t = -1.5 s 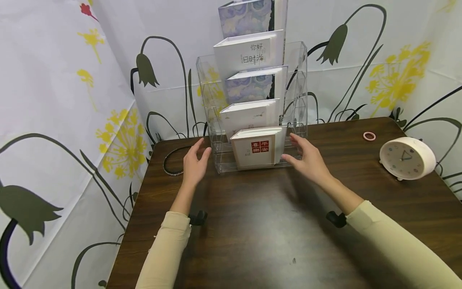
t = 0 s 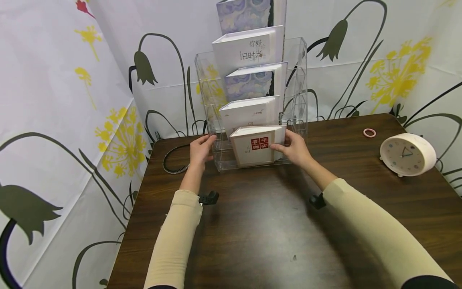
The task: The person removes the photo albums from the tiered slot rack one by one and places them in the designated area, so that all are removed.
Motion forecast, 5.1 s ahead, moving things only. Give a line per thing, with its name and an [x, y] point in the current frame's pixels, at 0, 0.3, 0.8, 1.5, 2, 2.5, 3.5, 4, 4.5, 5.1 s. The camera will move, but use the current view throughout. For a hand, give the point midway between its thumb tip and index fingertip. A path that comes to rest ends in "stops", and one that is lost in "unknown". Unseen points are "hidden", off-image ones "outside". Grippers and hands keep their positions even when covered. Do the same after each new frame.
beige photo album with red Chinese characters: [257, 146] [255, 145] [273, 143] [344, 146] [340, 155] [334, 153] stops
right hand: [263, 141] [262, 140] [283, 136] [351, 141] [347, 146] [342, 146] [340, 147] [340, 148] [329, 125] [270, 121]

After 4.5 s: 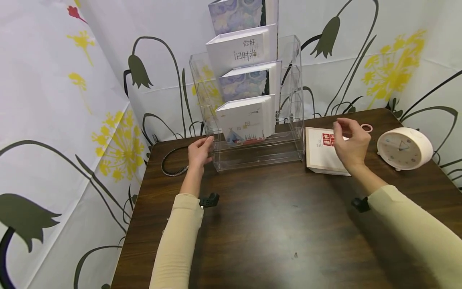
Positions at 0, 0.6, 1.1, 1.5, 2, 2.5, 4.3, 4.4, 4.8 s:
white photo album with colorful cartoon illustration: [246, 120] [246, 120] [246, 121] [246, 122] [246, 122] [250, 114] [388, 201] [388, 201] [385, 201]
right hand: [325, 122] [266, 120] [256, 118] [256, 122] [253, 121] [258, 114] [394, 204] [392, 204] [388, 204]

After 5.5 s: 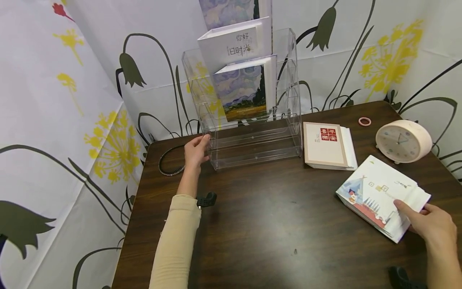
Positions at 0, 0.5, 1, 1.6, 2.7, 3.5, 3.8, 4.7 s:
photo album with Van Gogh wheat field cover: [245, 88] [245, 88] [245, 88] [245, 88] [243, 90] [245, 91] [244, 92] [283, 117]
right hand: [398, 204] [401, 203] [392, 184] [300, 132] [257, 86] [256, 89] [255, 89] [294, 117]

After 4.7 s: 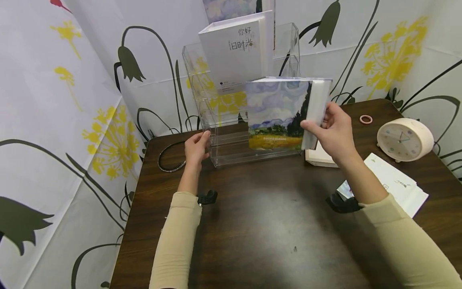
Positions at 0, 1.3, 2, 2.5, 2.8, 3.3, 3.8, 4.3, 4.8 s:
photo album with Van Gogh wheat field cover: [286, 114] [301, 203] stops
right hand: [296, 114] [305, 190] [309, 190] [309, 189] [308, 189] [304, 164] [293, 128] [288, 114] [284, 117]

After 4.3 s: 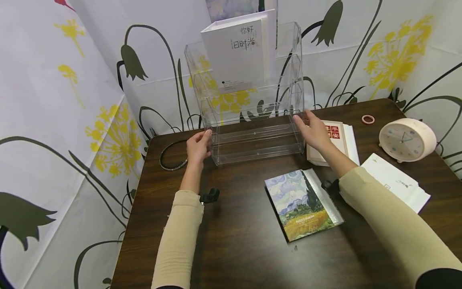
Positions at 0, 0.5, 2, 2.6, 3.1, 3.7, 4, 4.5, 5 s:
white photo album with black Chinese handwriting: [240, 51] [240, 51] [240, 51] [239, 51] [239, 51] [238, 51] [238, 48] [215, 36] [222, 105]
left hand: [202, 132] [202, 132] [195, 83] [211, 62] [216, 66] [214, 67] [214, 66] [192, 61] [194, 121]

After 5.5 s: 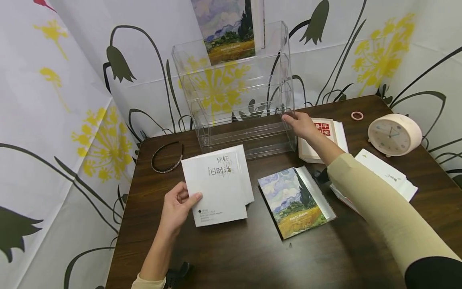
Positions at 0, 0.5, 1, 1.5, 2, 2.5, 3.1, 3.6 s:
white photo album with black Chinese handwriting: [217, 185] [222, 204] [226, 207] stops
left hand: [190, 190] [193, 205] [196, 206] [192, 199] [185, 166] [193, 111] [196, 53] [198, 36]

